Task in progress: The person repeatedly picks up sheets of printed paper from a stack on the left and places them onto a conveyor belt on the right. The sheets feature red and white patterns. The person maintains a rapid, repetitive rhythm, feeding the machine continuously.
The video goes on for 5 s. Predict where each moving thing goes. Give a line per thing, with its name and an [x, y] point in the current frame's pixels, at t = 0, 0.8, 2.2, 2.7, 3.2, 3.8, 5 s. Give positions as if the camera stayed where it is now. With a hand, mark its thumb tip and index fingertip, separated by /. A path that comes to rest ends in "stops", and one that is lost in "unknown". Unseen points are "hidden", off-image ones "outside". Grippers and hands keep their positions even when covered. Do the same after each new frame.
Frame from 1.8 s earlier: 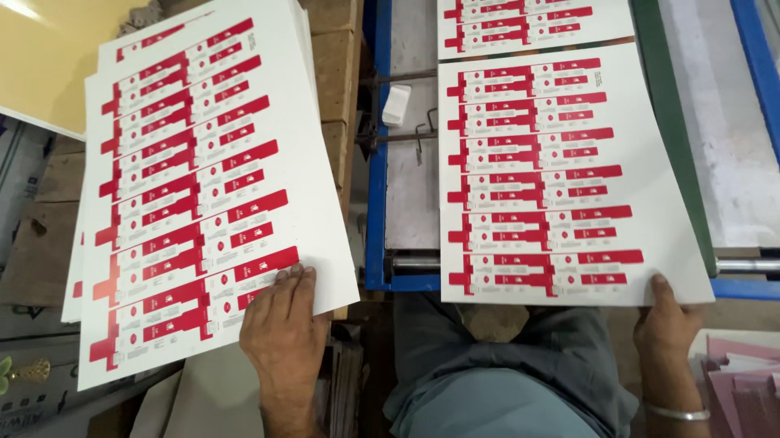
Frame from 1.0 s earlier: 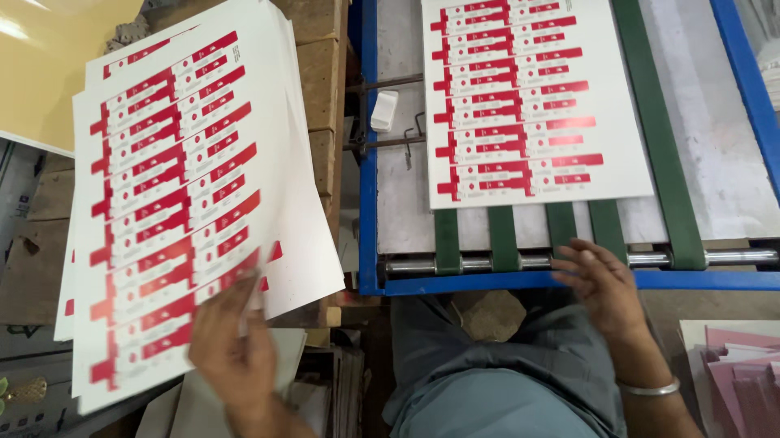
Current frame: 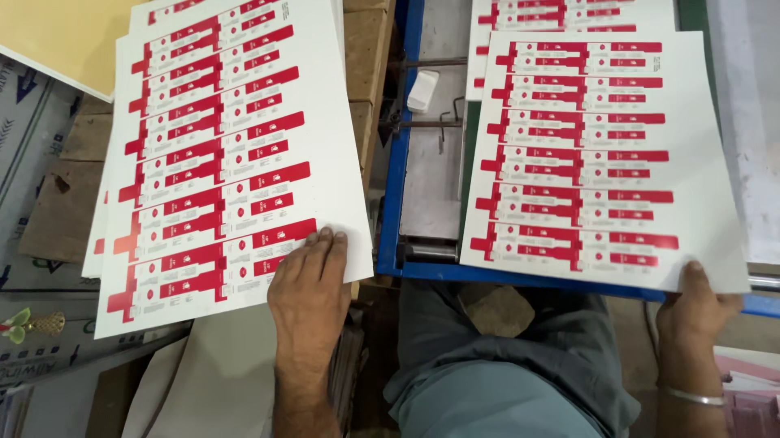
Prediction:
red and white printed sheet: [597, 156] [584, 145] hidden [581, 19] [581, 19] hidden hidden
red and white printed sheet: [232, 158] [232, 158] [560, 130] [583, 187] [584, 147] [582, 26] [582, 26]
red and white printed sheet: hidden hidden [239, 155] [239, 155] [239, 155] [267, 166] [595, 191]
left hand: [345, 266]/[339, 232] [346, 273]/[341, 243] [352, 276]/[338, 234] [330, 284]/[327, 249] [335, 283]/[333, 246] [352, 291]/[348, 248] [340, 270]/[336, 242]
right hand: [690, 266]/[708, 244] [675, 245]/[694, 239] [677, 243]/[691, 227] [694, 319]/[705, 306] [684, 251]/[705, 244] [569, 271]/[553, 250] [700, 328]/[714, 313]

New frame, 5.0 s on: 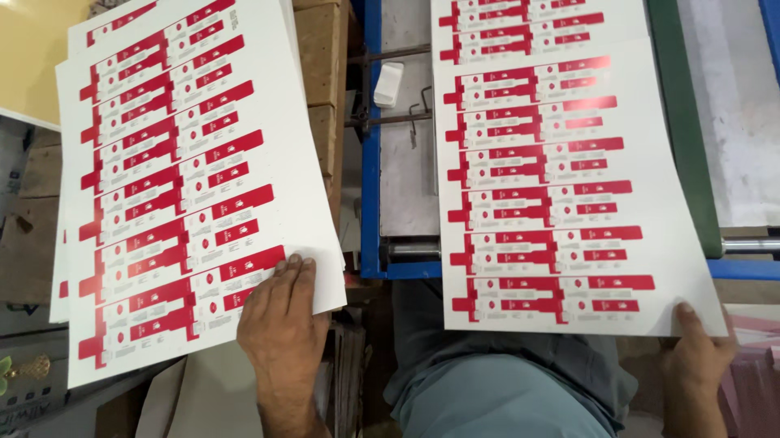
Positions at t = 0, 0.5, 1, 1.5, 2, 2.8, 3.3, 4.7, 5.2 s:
red and white printed sheet: [563, 189] [548, 156] [519, 104] [519, 104] [519, 104] [519, 104] hidden hidden hidden
red and white printed sheet: [195, 183] [195, 183] [193, 186] [320, 195] [534, 135] [552, 163] [529, 16] stops
red and white printed sheet: hidden hidden hidden [181, 182] [181, 182] [181, 182] [189, 185] [558, 188] [548, 161]
left hand: [316, 290]/[308, 262] [313, 295]/[309, 265] [298, 310]/[293, 271] [501, 345]/[481, 284] [326, 287]/[300, 246] [311, 291]/[303, 262] [310, 299]/[303, 263] [313, 278]/[301, 252] [314, 280]/[301, 255]
right hand: [684, 305]/[697, 288] [667, 251]/[681, 237] [611, 246]/[599, 238] [494, 290]/[476, 274] [662, 238]/[676, 218] [677, 271]/[695, 253] [608, 249]/[594, 239] [676, 307]/[683, 296] [669, 266]/[679, 256]

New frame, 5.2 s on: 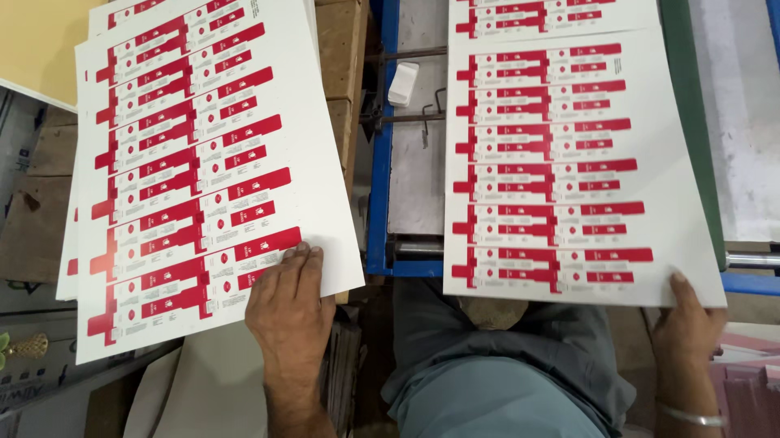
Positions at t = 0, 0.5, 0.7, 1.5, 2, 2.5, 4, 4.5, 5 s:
red and white printed sheet: [568, 164] [544, 15] [544, 15] [544, 15] [544, 15] [544, 15] hidden hidden hidden
red and white printed sheet: [210, 164] [206, 166] [213, 183] [542, 145] [565, 194] [564, 157] hidden [552, 12] [552, 12]
red and white printed sheet: hidden hidden [202, 162] [202, 162] [202, 162] [202, 162] [553, 131] [579, 188] [561, 151]
left hand: [326, 276]/[314, 252] [302, 286]/[300, 249] [318, 290]/[309, 260] [339, 272]/[305, 234] [320, 269]/[307, 248] [319, 276]/[309, 249] [362, 273]/[327, 230] [327, 267]/[319, 238] [325, 272]/[321, 244]
right hand: [678, 274]/[687, 266] [615, 263]/[600, 252] [575, 268]/[556, 253] [668, 249]/[682, 229] [677, 322]/[688, 307] [674, 264]/[684, 249] [660, 258]/[673, 236] [684, 319]/[693, 311] [665, 251]/[694, 244]

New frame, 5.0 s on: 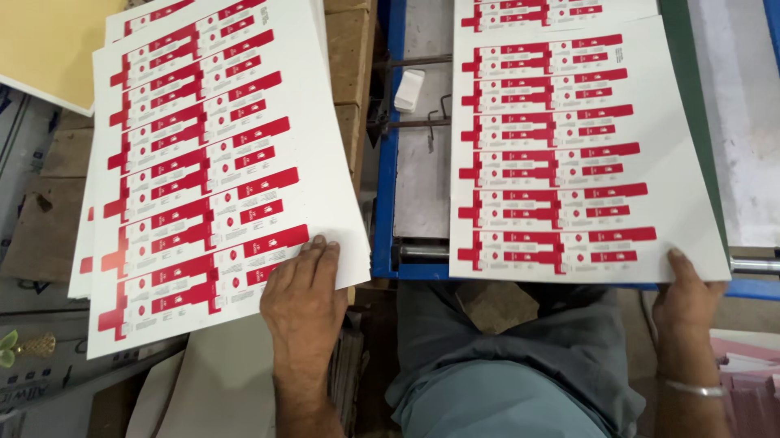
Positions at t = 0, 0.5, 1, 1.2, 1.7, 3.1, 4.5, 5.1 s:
red and white printed sheet: [573, 152] [574, 90] [574, 90] [574, 90] [574, 90] hidden hidden hidden
red and white printed sheet: [219, 168] [219, 168] [228, 163] [222, 167] [273, 180] outside stops
red and white printed sheet: hidden hidden hidden hidden [115, 215] [218, 175] [573, 175] [568, 119]
left hand: [336, 271]/[331, 243] [340, 282]/[328, 243] [354, 276]/[331, 242] [354, 282]/[329, 246] [377, 290]/[365, 245] [312, 296]/[306, 256] [330, 265]/[326, 237] [331, 272]/[329, 244]
right hand: [675, 254]/[704, 247] [528, 331]/[519, 321] [530, 339]/[537, 338] [521, 337]/[530, 335] [481, 345]/[465, 303] [634, 214]/[624, 211] [684, 292]/[692, 277] [646, 220]/[646, 214]

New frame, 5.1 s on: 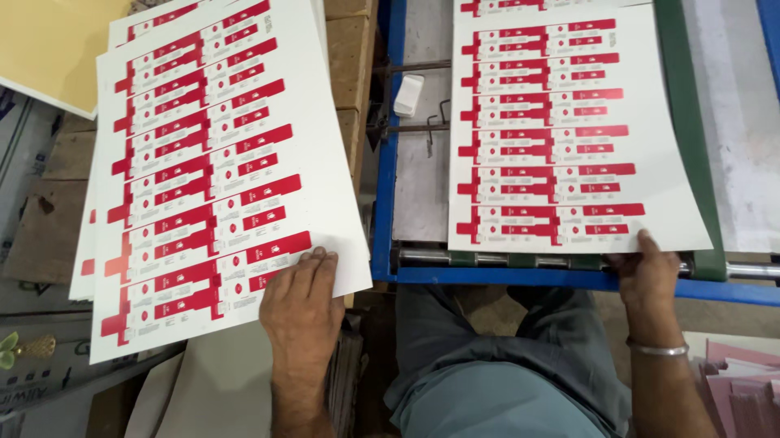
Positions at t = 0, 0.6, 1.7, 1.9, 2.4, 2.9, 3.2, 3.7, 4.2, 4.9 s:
red and white printed sheet: [567, 131] [551, 19] [551, 19] [551, 19] [551, 19] hidden hidden hidden hidden hidden
red and white printed sheet: [222, 170] [272, 186] [568, 190] [567, 185] [569, 133] [565, 82] [565, 82] [565, 82] [565, 82] hidden
red and white printed sheet: hidden [224, 165] [224, 165] [224, 165] [224, 165] [286, 185] [382, 182] [577, 156] [564, 192] [554, 14]
left hand: [333, 281]/[331, 253] [405, 293]/[398, 257] [339, 268]/[334, 242] [336, 270]/[332, 249] [344, 284]/[339, 247] [401, 290]/[393, 250] [488, 345]/[471, 289] [344, 262]/[339, 231] [329, 274]/[326, 247] [327, 282]/[324, 245]
right hand: [642, 231]/[643, 224] [521, 285]/[500, 262] [681, 303]/[691, 283] [684, 303]/[691, 290] [653, 236]/[652, 226] [535, 279]/[519, 252] [536, 262]/[534, 245] [677, 256]/[691, 238] [668, 319]/[675, 306] [618, 255]/[607, 245]

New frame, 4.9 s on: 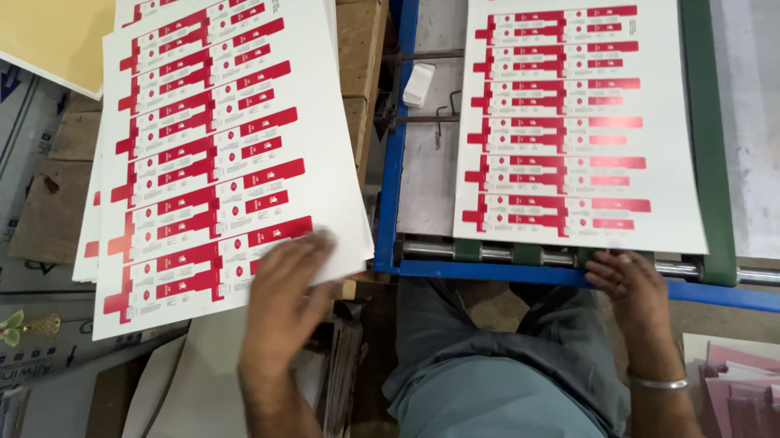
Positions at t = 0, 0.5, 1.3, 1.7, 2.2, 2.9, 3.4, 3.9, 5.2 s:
red and white printed sheet: [225, 152] [353, 174] [591, 165] [577, 199] [576, 137] [572, 81] [572, 81] [572, 81] hidden
red and white printed sheet: hidden [231, 155] [231, 155] [231, 155] [231, 155] [358, 165] [529, 141] [572, 187] [555, 89]
red and white printed sheet: hidden hidden hidden hidden hidden [223, 148] [223, 148] [223, 148] [286, 169]
left hand: [331, 280]/[328, 241] [490, 312]/[484, 264] [337, 265]/[335, 233] [335, 264]/[332, 237] [348, 271]/[339, 236] [488, 311]/[482, 261] [355, 259]/[338, 220] [334, 262]/[333, 235] [429, 290]/[426, 256]
right hand: [624, 258]/[614, 248] [511, 285]/[491, 263] [698, 281]/[718, 260] [695, 326]/[708, 309] [672, 242]/[682, 228] [509, 313]/[499, 275] [650, 242]/[668, 219] [676, 316]/[688, 302] [550, 283]/[531, 254]

